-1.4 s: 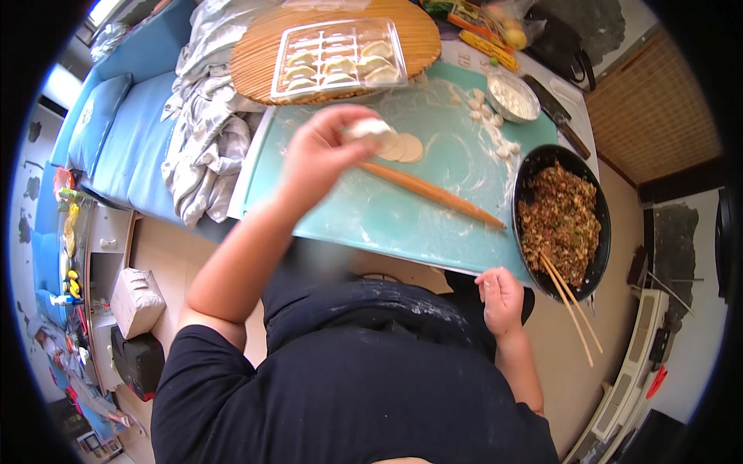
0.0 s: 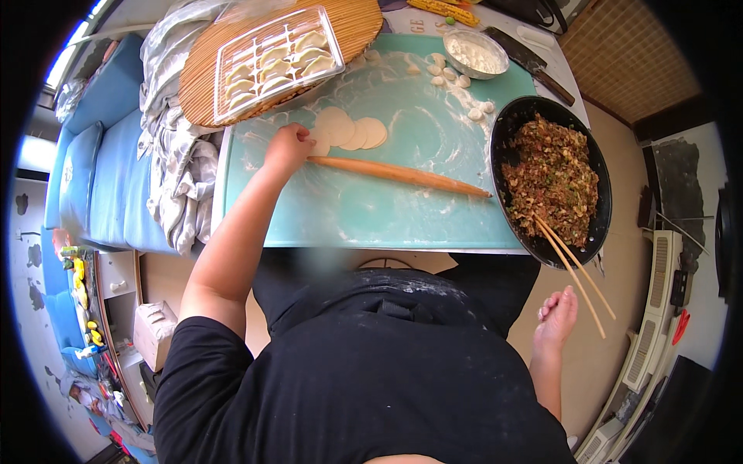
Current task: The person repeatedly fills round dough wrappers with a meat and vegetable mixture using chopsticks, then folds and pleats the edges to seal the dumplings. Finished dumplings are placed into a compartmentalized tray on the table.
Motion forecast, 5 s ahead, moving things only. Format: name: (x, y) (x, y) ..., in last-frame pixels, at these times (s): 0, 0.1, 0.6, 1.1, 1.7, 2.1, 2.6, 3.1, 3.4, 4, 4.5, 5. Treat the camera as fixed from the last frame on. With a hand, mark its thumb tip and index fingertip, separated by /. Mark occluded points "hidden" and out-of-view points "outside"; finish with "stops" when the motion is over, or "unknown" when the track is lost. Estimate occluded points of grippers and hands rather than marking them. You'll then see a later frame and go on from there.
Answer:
round dough wrapper: (317, 143) (316, 143) (323, 133) (415, 201) (448, 224) (459, 230) (482, 239) (488, 233) (481, 225) (471, 226) (476, 232) (475, 231)
pair of wooden chopsticks: (574, 273) (574, 273) (587, 254) (592, 246) (588, 253) (586, 248) (591, 265) (528, 318) (564, 294) (540, 309) (557, 283) (556, 268)
left hand: (312, 141)/(305, 135) (311, 144)/(303, 137) (312, 130)/(315, 126) (410, 191)/(418, 178) (446, 210)/(455, 212) (458, 214)/(467, 220) (479, 219)/(492, 229) (472, 203)/(501, 217) (471, 201)/(490, 208) (464, 198)/(484, 204) (455, 197)/(487, 210) (462, 196)/(489, 214)
right hand: (569, 287)/(561, 293) (580, 292)/(574, 292) (602, 252)/(603, 246) (592, 229)/(581, 224) (595, 237)/(581, 232) (585, 232)/(574, 230) (607, 258)/(592, 252) (526, 329)/(533, 311) (589, 324)/(580, 302) (553, 338)/(549, 310) (612, 295)/(590, 281) (608, 273)/(588, 265)

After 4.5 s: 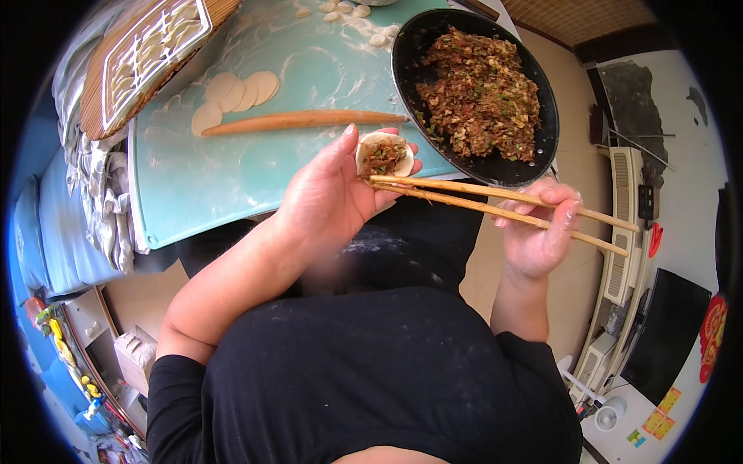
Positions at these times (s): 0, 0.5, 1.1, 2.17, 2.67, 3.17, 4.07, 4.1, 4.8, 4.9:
round dough wrapper: (384, 159) (384, 159) (400, 165) (371, 150) (365, 151) (363, 152) (352, 148) (352, 149) (366, 176) (365, 177)
pair of wooden chopsticks: (503, 203) (499, 185) (517, 184) (505, 230) (483, 241) (468, 254) (425, 274) (430, 272) (505, 183) (504, 184)
left hand: (348, 124)/(398, 133) (359, 122)/(402, 137) (367, 120)/(415, 141) (326, 114)/(390, 117) (318, 118)/(381, 116) (316, 118)/(381, 118) (300, 118)/(370, 116) (300, 119)/(370, 116) (315, 133)/(387, 144) (316, 135)/(387, 146)
right hand: (579, 209)/(546, 195) (569, 184)/(541, 176) (585, 192)/(556, 182) (553, 284)/(540, 244) (528, 302)/(520, 257) (503, 317)/(500, 263) (438, 328)/(443, 285) (444, 328)/(447, 285) (574, 171)/(540, 170) (577, 170)/(544, 170)

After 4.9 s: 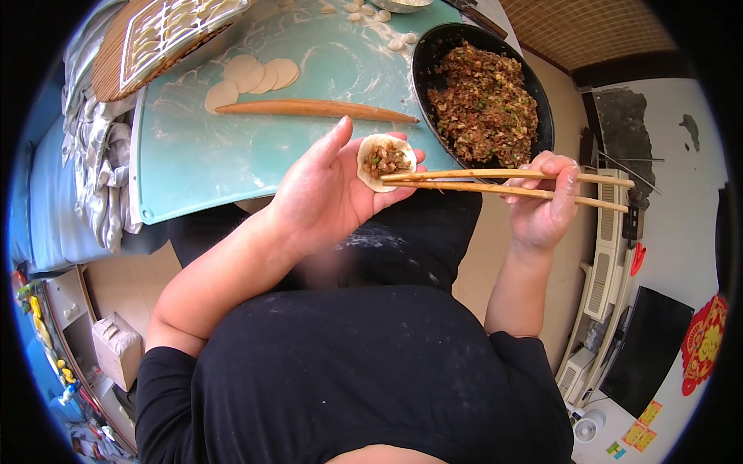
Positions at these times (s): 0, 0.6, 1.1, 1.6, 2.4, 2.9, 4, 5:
round dough wrapper: (387, 162) (385, 171) (381, 178) (377, 207) (371, 184) (358, 177) (375, 194) (373, 212)
pair of wooden chopsticks: (509, 182) (491, 169) (496, 160) (486, 157) (473, 159) (520, 150) (526, 201) (526, 201)
left hand: (346, 117)/(408, 137) (348, 120)/(410, 145) (349, 126)/(407, 157) (365, 141)/(409, 194) (349, 131)/(397, 167) (335, 133)/(378, 157) (365, 165)/(392, 173) (386, 229)/(393, 165)
right hand: (574, 172)/(546, 170) (555, 151)/(532, 153) (558, 142)/(534, 145) (540, 115)/(516, 130) (524, 126)/(499, 137) (565, 153)/(547, 151) (392, 216)/(389, 211) (390, 217)/(397, 196)

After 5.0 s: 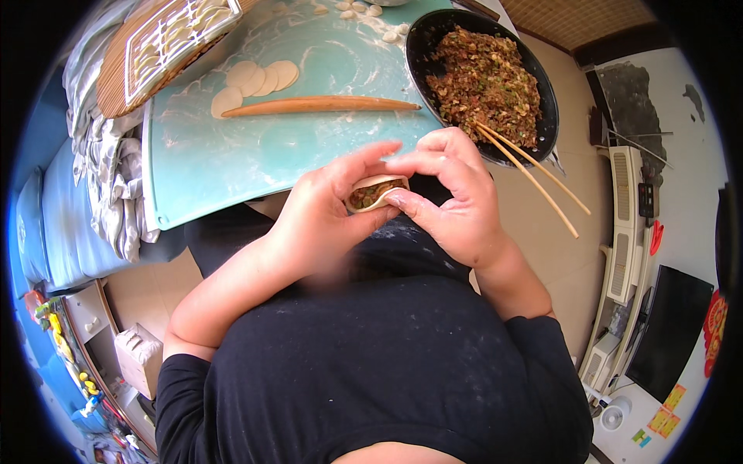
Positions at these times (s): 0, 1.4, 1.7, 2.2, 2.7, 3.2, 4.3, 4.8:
round dough wrapper: (377, 193) (370, 169) (366, 164) (362, 164) (362, 167) (361, 168) (364, 177) (378, 159)
left hand: (393, 209)/(394, 146) (368, 193)/(370, 144) (367, 182)/(364, 140) (362, 187)/(364, 142) (363, 187)/(367, 146) (365, 186)/(368, 145) (377, 196)/(376, 156) (368, 179)/(365, 141)
right hand: (395, 196)/(398, 174) (410, 176)/(407, 163) (394, 181)/(396, 165) (402, 174)/(408, 158) (398, 178)/(398, 161) (389, 174)/(396, 163) (386, 176)/(382, 161) (401, 166)/(401, 150)

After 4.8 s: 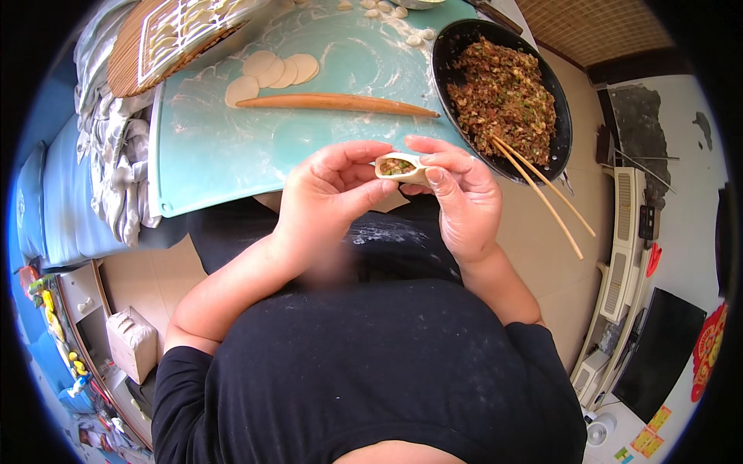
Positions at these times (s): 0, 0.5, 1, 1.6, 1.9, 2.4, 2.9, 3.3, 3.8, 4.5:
left hand: (389, 187)/(388, 148) (376, 164)/(373, 165) (383, 177)/(378, 164) (379, 183)/(379, 175) (378, 179)/(378, 162) (380, 169)/(381, 160) (386, 184)/(385, 168) (389, 181)/(391, 150) (390, 188)/(393, 168) (387, 182)/(396, 170)
right hand: (423, 178)/(425, 161) (406, 186)/(416, 168) (407, 184)/(419, 170) (405, 190)/(417, 178) (413, 187)/(426, 171) (405, 187)/(416, 170) (405, 185)/(420, 172) (407, 185)/(420, 173) (410, 190)/(415, 178) (408, 191)/(415, 178)

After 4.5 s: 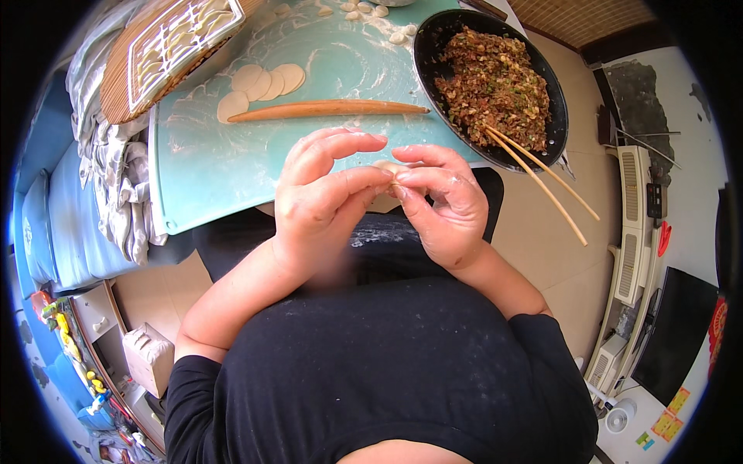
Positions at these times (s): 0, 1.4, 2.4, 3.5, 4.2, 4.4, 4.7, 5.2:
round dough wrapper: (391, 176) (381, 192) (371, 206) (365, 185) (359, 176) (356, 177) (190, 43) (148, 51)
left hand: (374, 184)/(380, 171) (373, 193)/(388, 161) (371, 194)/(382, 185) (363, 188)/(362, 159) (365, 194)/(359, 153) (364, 190)/(363, 153) (199, 48)/(191, 34) (148, 54)/(144, 45)
right hand: (396, 191)/(400, 177) (395, 198)/(412, 199) (385, 181)/(405, 188) (385, 184)/(395, 192) (386, 191)/(398, 194) (387, 189)/(391, 182) (420, 166)/(416, 156) (433, 175)/(429, 174)

